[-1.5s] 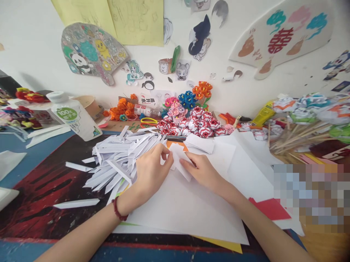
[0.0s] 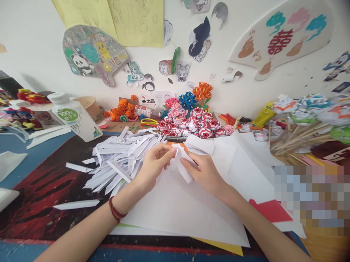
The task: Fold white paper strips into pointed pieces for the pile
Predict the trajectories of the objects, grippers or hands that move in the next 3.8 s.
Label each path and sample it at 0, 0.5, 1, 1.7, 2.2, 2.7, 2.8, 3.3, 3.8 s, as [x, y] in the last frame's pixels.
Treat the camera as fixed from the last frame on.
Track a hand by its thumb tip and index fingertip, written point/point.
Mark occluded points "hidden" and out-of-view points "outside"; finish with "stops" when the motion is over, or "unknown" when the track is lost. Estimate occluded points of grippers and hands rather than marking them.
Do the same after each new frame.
white creased paper strip: [183, 164] [184, 164] [185, 162] [187, 165] [191, 171] stops
left hand: [177, 149]/[175, 154] [178, 152]/[174, 153] [177, 149]/[175, 157] [177, 152]/[174, 157] [180, 155]/[177, 161] stops

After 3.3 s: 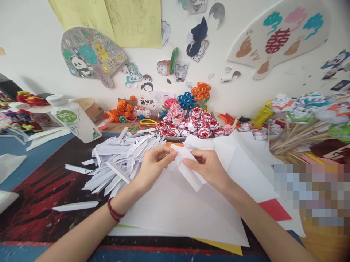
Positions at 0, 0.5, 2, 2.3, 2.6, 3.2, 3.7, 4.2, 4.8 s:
white creased paper strip: [189, 169] [189, 171] [199, 163] [190, 172] [191, 170] [191, 168] [199, 162] [183, 154] [187, 145]
left hand: [179, 153]/[177, 158] [177, 156]/[176, 160] [180, 157]/[178, 166] [182, 158]/[178, 167] [182, 158]/[177, 168] [180, 160]/[177, 169] [179, 159]/[178, 165] [171, 150]/[170, 153] [181, 158]/[178, 167]
right hand: [184, 159]/[183, 165] [182, 163]/[184, 168] [191, 152]/[191, 155] [180, 163]/[181, 165] [184, 159]/[182, 162] [185, 158]/[184, 161] [191, 152]/[191, 154] [189, 153]/[188, 152] [188, 154]/[189, 159]

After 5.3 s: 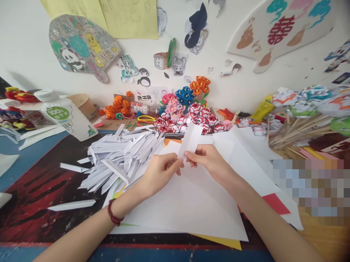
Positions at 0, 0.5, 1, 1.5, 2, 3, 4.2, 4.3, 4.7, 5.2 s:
white creased paper strip: [190, 142] [186, 145] [187, 146] [186, 146] [183, 145] [185, 145] [177, 143] [178, 143] [179, 143] [182, 144]
left hand: [182, 161]/[180, 173] [179, 158]/[177, 170] [180, 162]/[176, 172] [179, 162]/[175, 172] [178, 161]/[174, 172] [176, 161]/[179, 154] [177, 163]/[183, 162] [177, 163]/[183, 163] [179, 159]/[178, 161] [179, 157]/[177, 157]
right hand: [185, 153]/[188, 159] [182, 159]/[182, 163] [182, 159]/[182, 162] [183, 162]/[182, 163] [188, 155]/[188, 158] [187, 154]/[185, 158] [185, 159]/[189, 162] [185, 158]/[188, 161] [184, 161]/[185, 162] [183, 162]/[181, 161]

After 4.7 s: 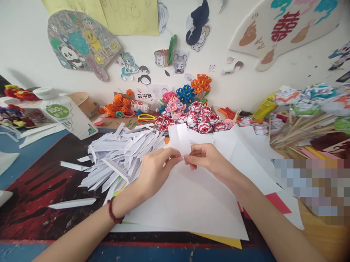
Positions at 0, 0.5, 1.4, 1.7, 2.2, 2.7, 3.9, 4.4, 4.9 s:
white creased paper strip: [180, 142] [182, 143] [186, 144] [186, 144] [186, 147] [185, 144] [185, 144] [186, 143] [188, 141]
left hand: [179, 158]/[179, 160] [179, 156]/[178, 156] [177, 156]/[178, 159] [179, 156]/[179, 160] [183, 163]/[182, 166] [181, 157]/[179, 161] [181, 154]/[174, 163] [178, 152]/[177, 167] [187, 160]/[181, 170]

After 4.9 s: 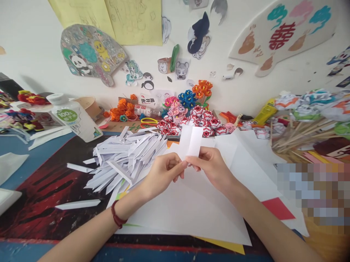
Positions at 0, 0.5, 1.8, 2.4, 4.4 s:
white creased paper strip: [190, 144] [192, 143] [180, 171] [183, 171] [187, 166]
left hand: [189, 163]/[184, 172] [190, 166]/[185, 168] [175, 158]/[176, 159] [177, 164]/[181, 160] [180, 154]/[177, 159]
right hand: [187, 157]/[189, 162] [189, 155]/[190, 159] [180, 164]/[179, 170] [181, 158]/[186, 168] [184, 159]/[188, 167]

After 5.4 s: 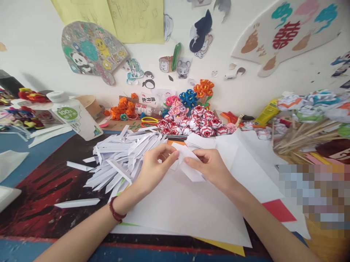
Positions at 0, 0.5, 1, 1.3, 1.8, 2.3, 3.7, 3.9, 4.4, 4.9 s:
white creased paper strip: [189, 164] [189, 164] [191, 165] [191, 166] [193, 163] [194, 160] [187, 144] [185, 143] [187, 143] [183, 145]
left hand: [179, 152]/[177, 156] [177, 153]/[178, 158] [180, 155]/[181, 163] [180, 154]/[178, 167] [180, 157]/[180, 165] [182, 159]/[180, 166] [179, 150]/[174, 154] [185, 158]/[182, 161] [177, 161]/[184, 153] [180, 158]/[182, 159]
right hand: [186, 158]/[189, 167] [187, 158]/[195, 168] [186, 160]/[191, 169] [187, 159]/[188, 168] [189, 157]/[189, 166] [193, 153]/[199, 164] [186, 157]/[181, 157] [186, 154]/[188, 162] [192, 149]/[195, 157] [188, 154]/[190, 159]

